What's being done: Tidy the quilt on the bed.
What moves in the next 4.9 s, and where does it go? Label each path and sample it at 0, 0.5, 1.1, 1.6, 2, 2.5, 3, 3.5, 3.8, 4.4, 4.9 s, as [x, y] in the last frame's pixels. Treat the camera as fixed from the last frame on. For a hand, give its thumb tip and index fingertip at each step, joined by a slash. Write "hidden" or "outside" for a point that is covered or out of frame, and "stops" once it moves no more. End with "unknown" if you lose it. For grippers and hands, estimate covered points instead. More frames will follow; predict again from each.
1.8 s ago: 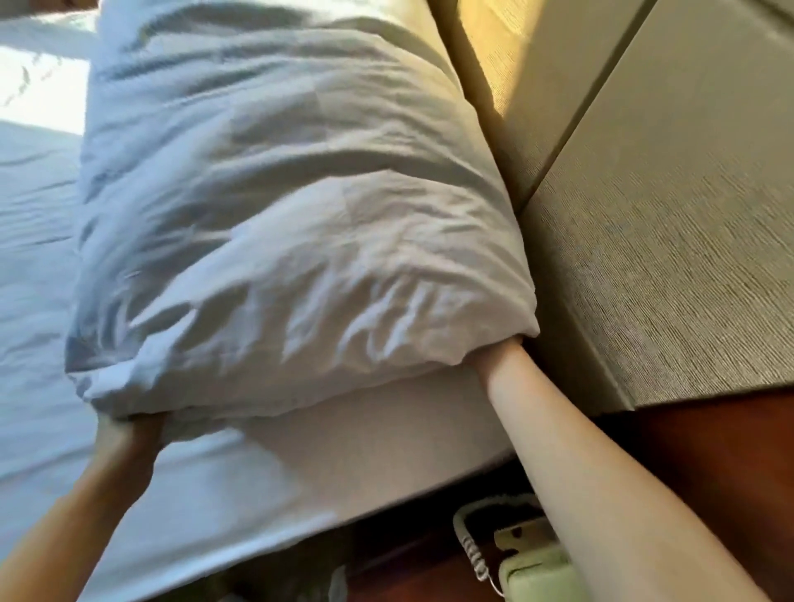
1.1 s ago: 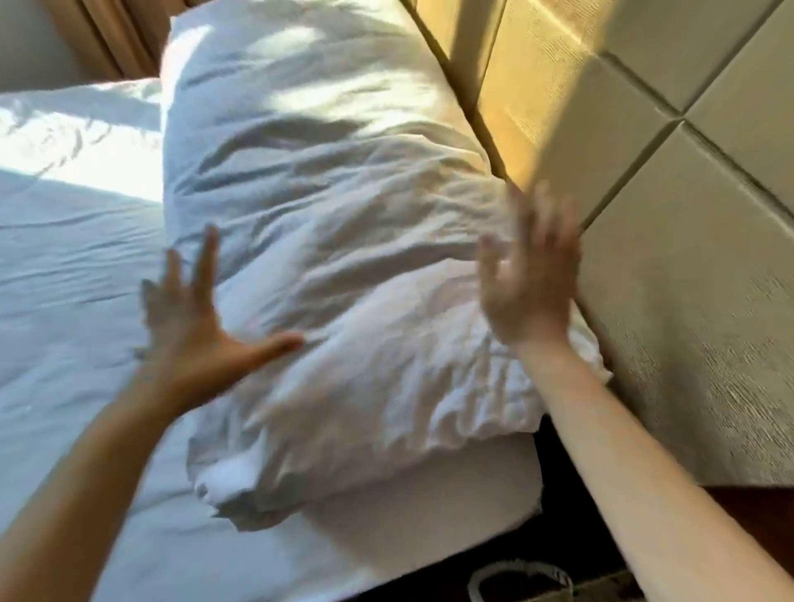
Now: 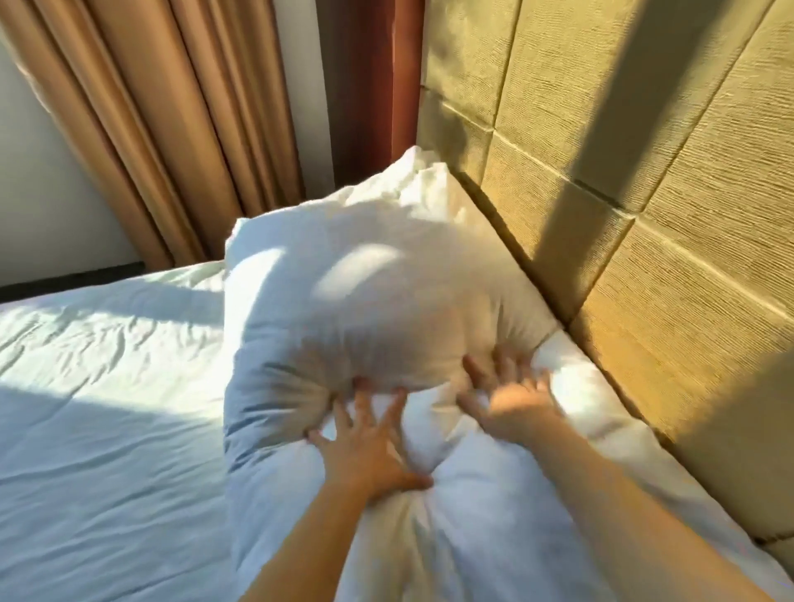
folded white quilt: [416, 416] [394, 338] [388, 329] [385, 320] [377, 332] [406, 367] [447, 451] [437, 502] [427, 479] [409, 401] [375, 335]
left hand: [434, 481]/[403, 385] [405, 314]/[379, 267] [393, 251]/[380, 235] [385, 249]/[373, 227] [341, 265]/[319, 264] [422, 328]/[393, 307] [485, 561]/[437, 497] outside outside [357, 337]/[331, 299] [358, 268]/[340, 242]
right hand: [459, 394]/[468, 356] [411, 274]/[419, 245] [399, 244]/[408, 227] [389, 252]/[393, 232] [383, 263]/[391, 252] [407, 307]/[408, 285] [508, 439]/[505, 409] outside outside [417, 313]/[417, 272] [382, 235]/[382, 221]

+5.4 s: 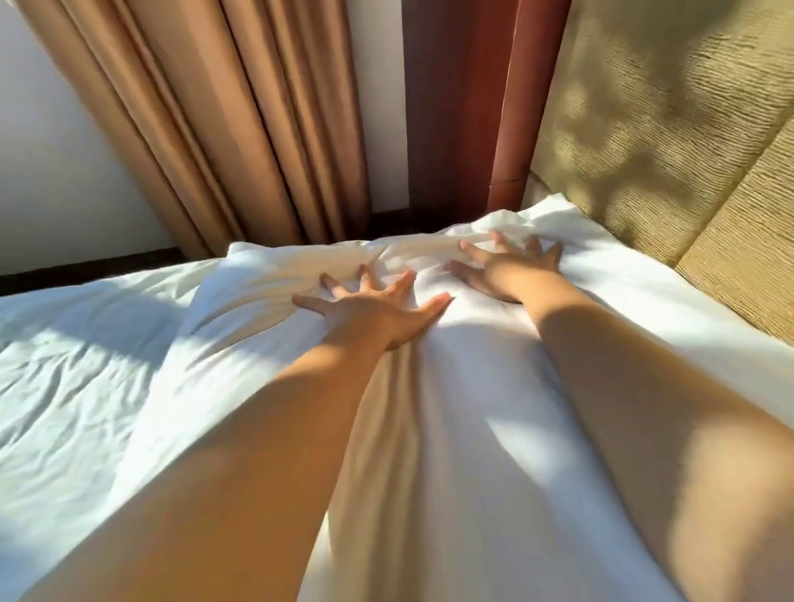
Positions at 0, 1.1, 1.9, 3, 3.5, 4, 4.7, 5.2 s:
folded white quilt: [440, 453] [487, 538] outside outside outside outside stops
left hand: [447, 297]/[410, 265] [628, 597]/[498, 450] unknown
right hand: [448, 264]/[462, 241] outside/[580, 495] unknown

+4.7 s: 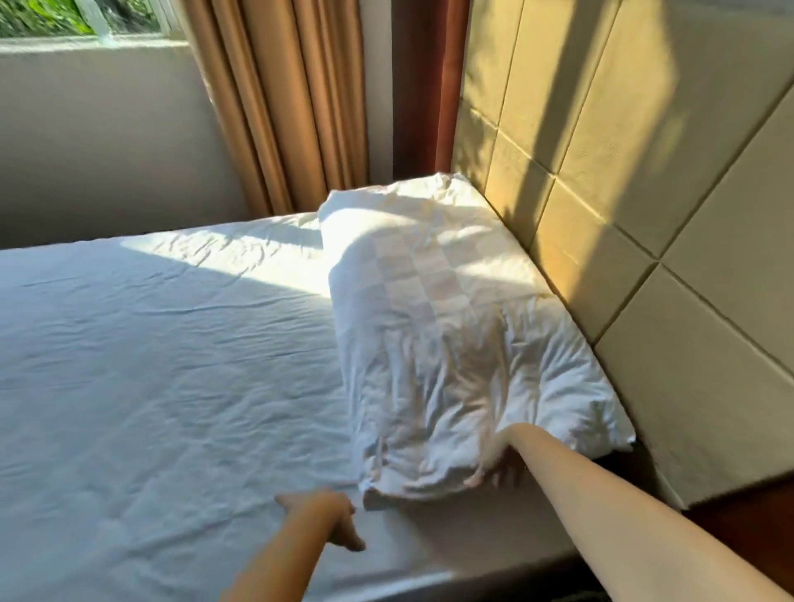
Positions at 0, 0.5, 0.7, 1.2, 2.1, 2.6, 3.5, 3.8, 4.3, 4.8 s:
left hand: [363, 543]/[348, 501] outside outside outside outside outside outside outside [43, 25]/[49, 30] [158, 58]/[173, 57]
right hand: [463, 484]/[485, 466] [261, 434]/[296, 428] outside/[18, 442] outside outside outside outside outside outside/[13, 59] [101, 96]/[111, 100]

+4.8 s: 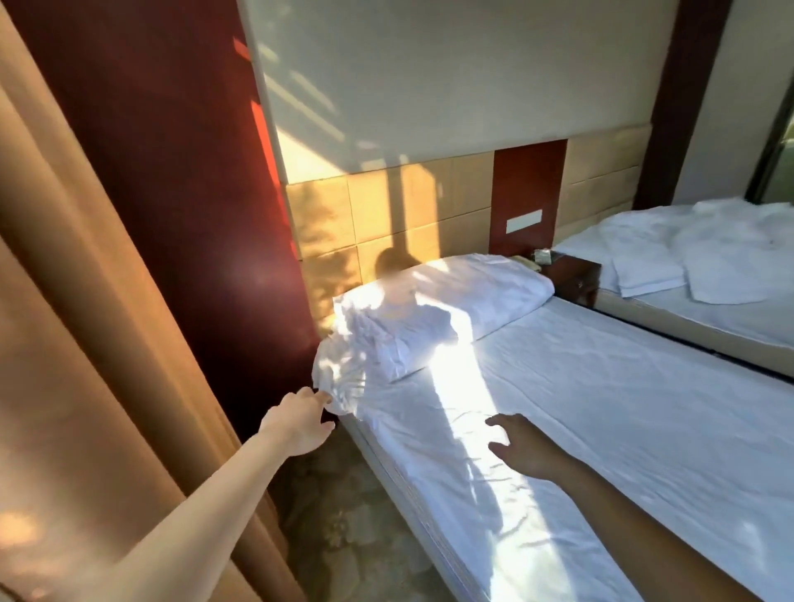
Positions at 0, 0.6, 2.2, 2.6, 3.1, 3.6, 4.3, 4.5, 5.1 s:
folded white quilt: [440, 308] [440, 308] [440, 308] [421, 316] [416, 309] [434, 306] [446, 320] [440, 316] [430, 309]
left hand: [335, 418]/[329, 392] [310, 315]/[307, 322] [350, 296]/[341, 297] [381, 310]/[369, 297] [381, 323]/[391, 322] [405, 305]/[404, 303] [430, 304]/[433, 293] [418, 310]/[424, 302] [382, 310]/[387, 302]
right hand: [490, 444]/[487, 421] [388, 326]/[396, 315] [391, 307]/[396, 309] [377, 338]/[397, 329] [405, 332]/[403, 339] [413, 315]/[433, 317] [443, 305]/[455, 301] [429, 310]/[440, 306] [404, 320]/[423, 317]

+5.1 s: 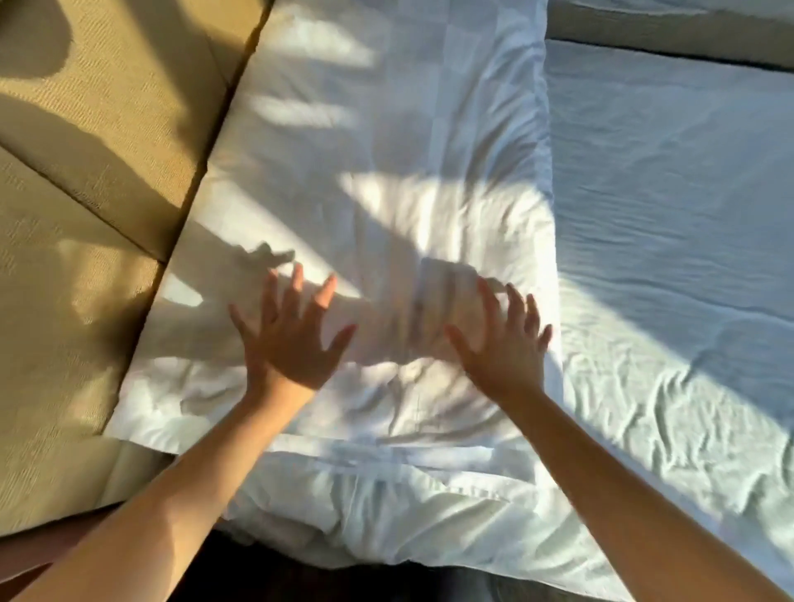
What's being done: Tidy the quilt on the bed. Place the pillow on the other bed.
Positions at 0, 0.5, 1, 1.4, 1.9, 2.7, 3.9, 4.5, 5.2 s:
folded white quilt: [378, 199] [371, 196] [351, 208] stops
left hand: [349, 325]/[324, 280] [322, 374]/[224, 320] [490, 363]/[484, 293] [493, 489]/[495, 459] outside unknown
right hand: [447, 320]/[483, 276] [474, 425]/[541, 399] [560, 369]/[577, 361] [738, 471]/[725, 476] unknown

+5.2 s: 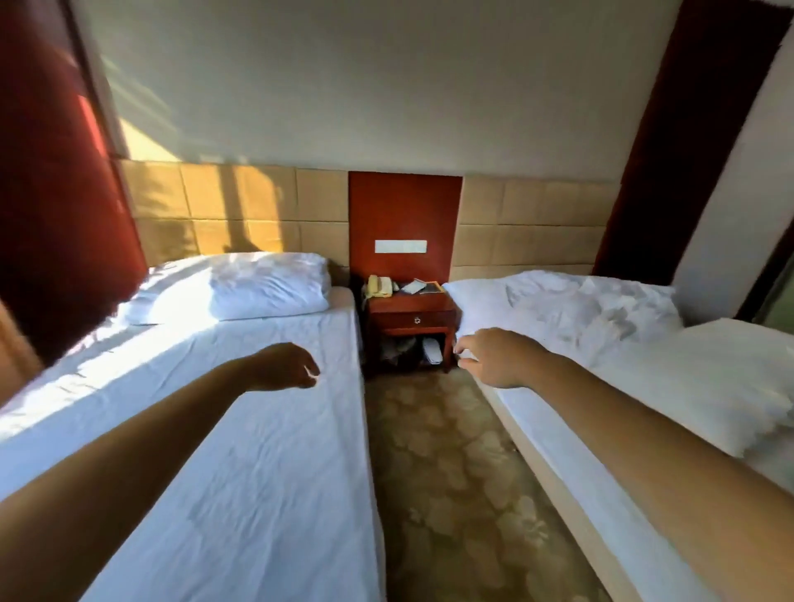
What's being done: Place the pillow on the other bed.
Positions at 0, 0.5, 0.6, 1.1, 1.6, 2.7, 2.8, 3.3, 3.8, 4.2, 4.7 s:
folded white quilt: [233, 288] [233, 288] [233, 288] [233, 288] [233, 288] [232, 293] [231, 300] [240, 297] [255, 293] stops
left hand: [317, 377]/[319, 371] [384, 295]/[381, 295] [399, 288]/[395, 289] [378, 270]/[374, 273] [306, 229]/[303, 232] [227, 265]/[209, 264] [230, 272]/[213, 272] [266, 271]/[253, 275] [322, 278]/[318, 285] [314, 275]/[297, 271] [331, 285]/[317, 277]
right hand: [458, 354]/[456, 349] [494, 268]/[489, 270] [487, 262]/[483, 264] [429, 231]/[422, 233] [360, 206]/[354, 208] [224, 262]/[215, 261] [226, 269]/[224, 276] [254, 264]/[251, 273] [312, 272]/[309, 276] [304, 270]/[298, 260] [314, 277]/[312, 268]

